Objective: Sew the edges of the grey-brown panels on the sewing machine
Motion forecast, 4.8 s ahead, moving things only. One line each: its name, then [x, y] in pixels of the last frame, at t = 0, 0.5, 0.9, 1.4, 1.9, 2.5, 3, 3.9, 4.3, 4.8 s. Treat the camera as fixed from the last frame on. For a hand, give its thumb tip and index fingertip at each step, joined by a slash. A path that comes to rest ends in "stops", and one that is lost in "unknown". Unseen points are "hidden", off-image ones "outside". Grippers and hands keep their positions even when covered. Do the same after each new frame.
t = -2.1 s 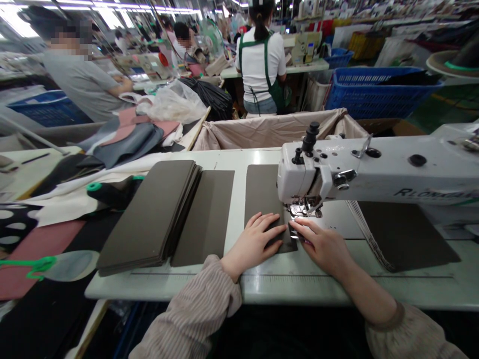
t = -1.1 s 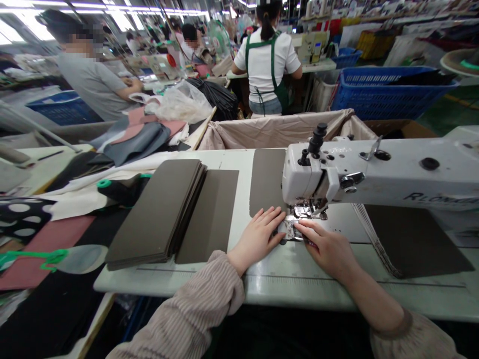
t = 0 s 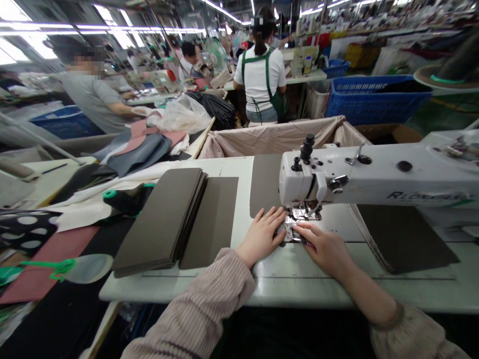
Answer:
grey-brown panel: [266, 186] [262, 200] [260, 309] [268, 271] [269, 269] [268, 268] [268, 269] [269, 269] [271, 269] [293, 318]
thread snips: [299, 239] [302, 241] [297, 274] [370, 293] [345, 313] [342, 312] [344, 312] [341, 310] [350, 319] [390, 275]
left hand: [286, 232]/[289, 214] [295, 257]/[283, 223] outside [309, 310]/[320, 286] [328, 305]/[329, 305] [326, 305]/[328, 306] [326, 306]/[329, 306] [331, 311]/[331, 314] [268, 338]/[274, 313] [211, 289]/[215, 275]
right hand: [307, 241]/[294, 227] [310, 241]/[297, 227] [307, 274]/[287, 255] [368, 301]/[354, 292] [351, 324]/[351, 326] [345, 322]/[346, 323] [349, 323]/[351, 327] [345, 315]/[347, 325] [341, 314]/[330, 287] [373, 277]/[363, 270]

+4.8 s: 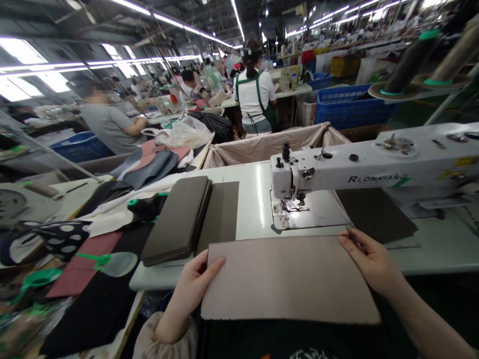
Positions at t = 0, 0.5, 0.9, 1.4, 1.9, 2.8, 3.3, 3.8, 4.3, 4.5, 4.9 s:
grey-brown panel: [286, 278] [289, 280] [278, 281] [173, 211] [177, 215] stops
grey-brown panel: [376, 213] [376, 213] [376, 213] [376, 213] [374, 213] [298, 272] [282, 281] [278, 278] [276, 271] [272, 272] [272, 269]
thread snips: [354, 238] [346, 236] [337, 240] [338, 250] [382, 247] [315, 232] [287, 225] [293, 229] stops
left hand: [222, 261]/[224, 255] [215, 260]/[215, 239] [207, 259]/[212, 250] [159, 234]/[172, 225] [199, 245]/[200, 227] [236, 246]/[238, 232] [294, 281]/[299, 259] [281, 253]/[282, 233] [282, 249]/[279, 221] stops
right hand: [342, 240]/[337, 239] [334, 241]/[333, 238] [327, 246]/[325, 244] [330, 256]/[327, 259] [383, 246]/[372, 226] [296, 336]/[288, 329] [293, 227]/[280, 215] [299, 229]/[287, 217] stops

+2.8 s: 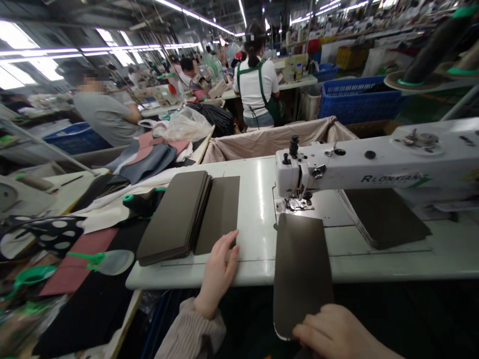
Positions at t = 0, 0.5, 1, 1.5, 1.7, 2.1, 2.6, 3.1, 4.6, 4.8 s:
grey-brown panel: [302, 274] [283, 281] [279, 276] [277, 269] [274, 269] [274, 266] [278, 259] [278, 260] [275, 240] [275, 235]
thread snips: [322, 233] [291, 225] [297, 228] stops
left hand: [237, 247]/[240, 231] [299, 285]/[304, 261] [285, 255]/[287, 234] [286, 250]/[283, 220] [284, 251]/[283, 222] [286, 248]/[285, 220] [289, 241]/[287, 213] unknown
right hand: [304, 349]/[294, 339] [298, 227]/[284, 214] [304, 229]/[291, 216] stops

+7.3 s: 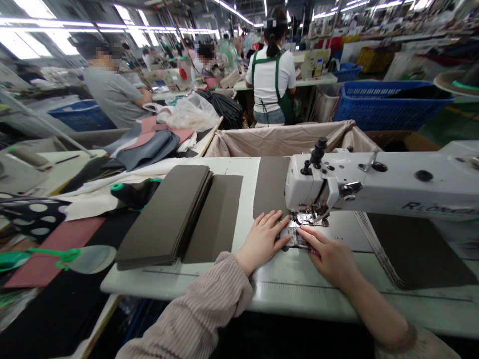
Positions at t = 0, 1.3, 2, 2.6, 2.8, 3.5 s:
grey-brown panel: [272, 188] [268, 195] [262, 299] [293, 270] [297, 271] [296, 273]
thread snips: [308, 249] [305, 248] [325, 343] [404, 349] [379, 352] [370, 336]
left hand: [290, 238]/[291, 218] [296, 251]/[287, 221] [199, 350]/outside [356, 335]/[356, 335] [357, 335]/[354, 333] outside/[332, 318]
right hand: [314, 248]/[299, 230] [315, 249]/[301, 233] [339, 342]/[307, 312] [401, 358]/[395, 351] outside [365, 335]/[356, 311]

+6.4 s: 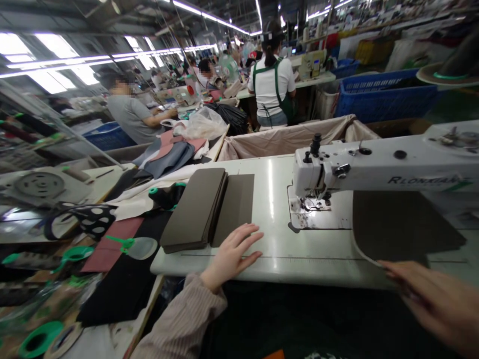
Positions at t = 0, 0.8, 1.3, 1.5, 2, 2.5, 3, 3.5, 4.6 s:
grey-brown panel: [389, 231] [289, 269] [292, 258] [292, 258] [291, 258] [291, 257] [290, 244] [287, 228] [281, 195]
thread snips: [398, 281] [315, 228] stops
left hand: [257, 251]/[262, 233] [301, 249]/[297, 226] [306, 245]/[305, 215] [305, 246]/[305, 215] [305, 245]/[305, 215] [303, 237]/[305, 216] [300, 233]/[304, 217] stops
right hand: [388, 299]/[366, 276] [320, 229]/[309, 215] stops

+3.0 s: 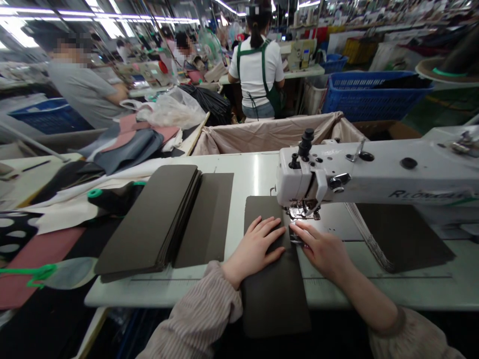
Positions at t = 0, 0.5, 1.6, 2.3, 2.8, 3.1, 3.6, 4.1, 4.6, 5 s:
grey-brown panel: [272, 258] [269, 239] [264, 200] [262, 186] [262, 186] [262, 185] [262, 186] [255, 286] [275, 272] [272, 269]
thread snips: [298, 241] [297, 241] [296, 241] [297, 241] [296, 241] [297, 240] [298, 240] [299, 257] [377, 310] [375, 327]
left hand: [284, 250]/[289, 230] [283, 250]/[290, 230] [282, 249]/[287, 229] [287, 239]/[284, 214] unknown
right hand: [306, 243]/[292, 225] [307, 243]/[292, 226] [307, 243]/[292, 226] [306, 242]/[293, 225] [306, 242]/[293, 225] [306, 242]/[293, 226] [307, 241]/[293, 226] [307, 260]/[288, 242] [374, 317]/[355, 296] [375, 335]/[368, 332]

